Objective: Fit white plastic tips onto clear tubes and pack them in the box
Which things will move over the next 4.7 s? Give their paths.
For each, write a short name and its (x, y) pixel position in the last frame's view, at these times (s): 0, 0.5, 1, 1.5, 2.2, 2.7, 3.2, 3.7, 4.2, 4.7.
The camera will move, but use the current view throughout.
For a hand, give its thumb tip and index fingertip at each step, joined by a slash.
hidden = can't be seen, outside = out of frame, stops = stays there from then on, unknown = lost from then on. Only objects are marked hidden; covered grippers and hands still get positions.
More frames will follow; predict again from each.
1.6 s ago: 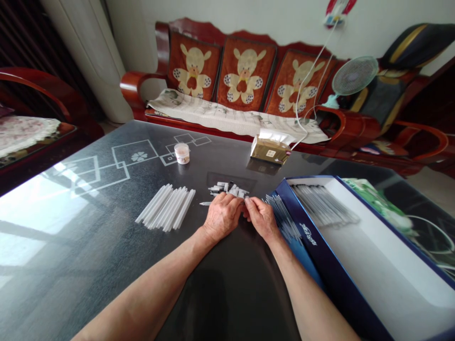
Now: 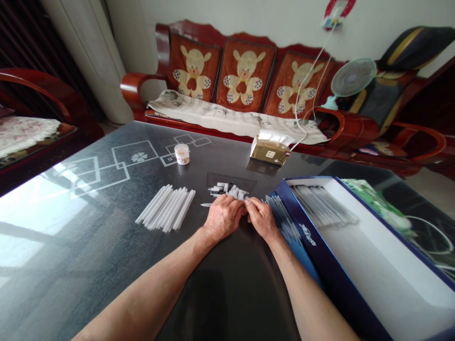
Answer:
translucent pen tube: (222, 204) (231, 189) (225, 189) (226, 185) (238, 206) (236, 204) (243, 203) (240, 204) (246, 203) (324, 188)
clear pen cap: hidden hidden hidden (246, 199) (259, 196) (251, 198) (255, 195) (250, 198) hidden hidden
left hand: (242, 207)/(241, 209) (242, 200)/(238, 203) (232, 187)/(233, 194) (230, 191)/(232, 184) (243, 208)/(245, 202) (241, 206)/(242, 202) (243, 205)/(245, 209) (241, 206)/(238, 212) (242, 205)/(242, 200) (234, 199)/(236, 186)
right hand: (246, 200)/(245, 212) (257, 195)/(249, 200) (247, 201)/(242, 208) (246, 202)/(245, 197) (263, 192)/(265, 189) (257, 194)/(259, 191) (260, 194)/(254, 186) (254, 194)/(252, 192) (251, 203)/(251, 200) (336, 199)/(330, 196)

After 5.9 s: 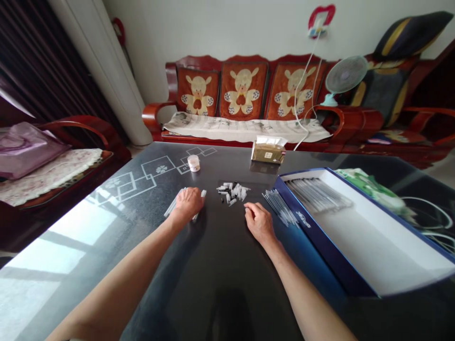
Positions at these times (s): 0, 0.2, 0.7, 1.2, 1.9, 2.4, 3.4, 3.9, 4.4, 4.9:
translucent pen tube: hidden hidden (225, 197) (237, 205) (238, 197) (236, 200) (234, 204) (232, 203) (224, 195) (223, 197)
thin pen refill: hidden hidden hidden hidden hidden (263, 206) (252, 205) (259, 201) (241, 185) hidden
left hand: (201, 197)/(198, 199) (202, 201)/(197, 202) (223, 192)/(227, 186) (242, 206)/(240, 207) (245, 198)/(246, 191) (246, 199)/(246, 195) (252, 208)/(252, 204) (250, 204)/(250, 201) (234, 191)/(238, 182) (235, 192)/(239, 184)
right hand: (248, 210)/(242, 207) (249, 209)/(243, 208) (249, 209)/(243, 207) (255, 202)/(248, 204) (265, 205)/(261, 199) (267, 208)/(267, 206) (259, 206)/(253, 205) (271, 198)/(274, 197) (246, 186)/(242, 185) (237, 179)/(235, 180)

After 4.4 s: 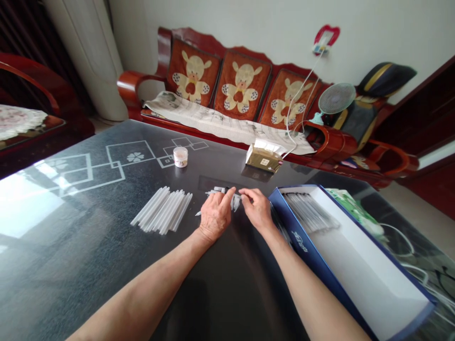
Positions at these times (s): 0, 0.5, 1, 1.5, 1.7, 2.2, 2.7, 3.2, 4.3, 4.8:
translucent pen tube: (216, 205) (215, 207) (219, 206) (219, 206) (219, 206) (221, 204) (221, 204) (221, 204) (220, 205) (226, 197)
small white end plug: hidden (227, 188) (242, 203) (240, 202) (239, 202) (243, 204) (242, 204) (241, 204) (241, 205) (245, 203)
left hand: (229, 201)/(234, 190) (230, 202)/(236, 192) (235, 206)/(237, 200) (237, 207)/(238, 202) (236, 207)/(237, 201) (238, 208)/(240, 205) (238, 209)/(240, 206) (238, 209)/(239, 207) (238, 211)/(239, 209) (238, 206)/(239, 199)
right hand: (242, 196)/(237, 193) (230, 184)/(227, 185) (245, 205)/(246, 201) (242, 206)/(242, 201) (241, 205)/(240, 201) (244, 206)/(241, 205) (246, 207)/(242, 207) (246, 206)/(241, 207) (245, 206)/(241, 211) (252, 201)/(244, 206)

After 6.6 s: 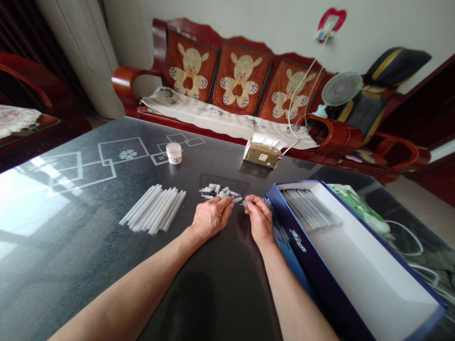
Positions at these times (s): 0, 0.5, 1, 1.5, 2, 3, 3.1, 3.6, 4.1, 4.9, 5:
translucent pen tube: (226, 204) (230, 207) (229, 206) (229, 205) (237, 203) hidden hidden hidden hidden hidden hidden
left hand: (232, 204)/(233, 198) (233, 210)/(236, 201) (232, 208)/(232, 209) (229, 210)/(230, 208) (233, 208)/(237, 197) (226, 205)/(232, 198) (228, 207)/(233, 200) (181, 218)/(186, 210) (188, 219)/(190, 219) (184, 214)/(182, 214) (181, 213)/(182, 212)
right hand: (249, 203)/(246, 199) (247, 203)/(245, 196) (246, 199)/(243, 194) (243, 200)/(241, 198) (241, 210)/(236, 207) (328, 204)/(325, 202) (320, 201)/(315, 197) (242, 237)/(234, 230) stops

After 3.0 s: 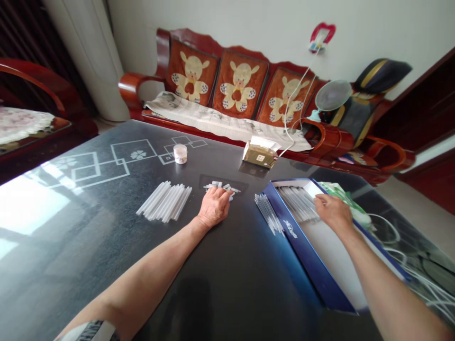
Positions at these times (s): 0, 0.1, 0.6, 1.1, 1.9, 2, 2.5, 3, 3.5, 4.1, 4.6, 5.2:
translucent pen tube: hidden hidden hidden (197, 206) (191, 202) (190, 202) (209, 199) (224, 211) (223, 210) (212, 206) (214, 206) (212, 203)
thin pen refill: hidden hidden hidden hidden hidden hidden hidden hidden (260, 199) (254, 196) (239, 198) hidden
left hand: (227, 198)/(233, 192) (229, 201)/(234, 194) (189, 209)/(193, 203) (195, 209)/(196, 211) (191, 206)/(189, 206) (189, 205)/(189, 205) (206, 201)/(212, 198) (229, 212)/(226, 215) (236, 210)/(239, 201) (231, 204)/(230, 201) (232, 205)/(233, 201) (230, 203)/(231, 196)
right hand: (317, 199)/(314, 197) (309, 195)/(305, 191) (242, 225)/(234, 220) (243, 224)/(235, 219) (242, 223)/(234, 220) (242, 223)/(234, 220) (251, 219)/(244, 213) (260, 208)/(260, 211) (259, 202)/(258, 204) (254, 191)/(247, 195) (243, 196)/(236, 196) (249, 191)/(250, 193)

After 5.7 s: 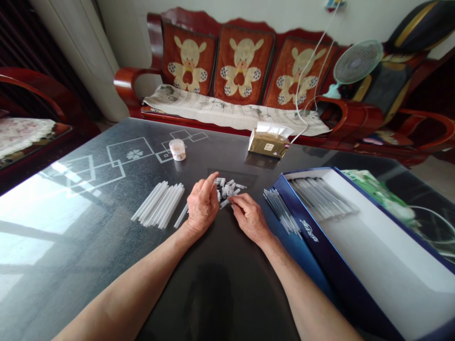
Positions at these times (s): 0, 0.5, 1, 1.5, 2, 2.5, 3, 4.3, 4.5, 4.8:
translucent pen tube: (205, 196) (205, 197) (205, 197) (211, 196) (214, 204) stops
small white end plug: hidden (230, 209) (226, 204) (238, 201) (238, 196) (236, 199) (238, 200) stops
left hand: (214, 185)/(216, 174) (214, 186)/(217, 177) (216, 188)/(220, 180) (226, 195)/(227, 188) (233, 203)/(237, 197) (234, 204)/(236, 201) (234, 202)/(236, 200) (238, 206)/(236, 210) stops
right hand: (235, 205)/(226, 199) (235, 211)/(225, 207) (222, 208)/(222, 202) (238, 202)/(240, 198) (243, 201)/(239, 197) (241, 203)/(235, 199) (240, 203)/(240, 200) (242, 201)/(245, 215) (243, 198)/(242, 214) (244, 202)/(240, 208)

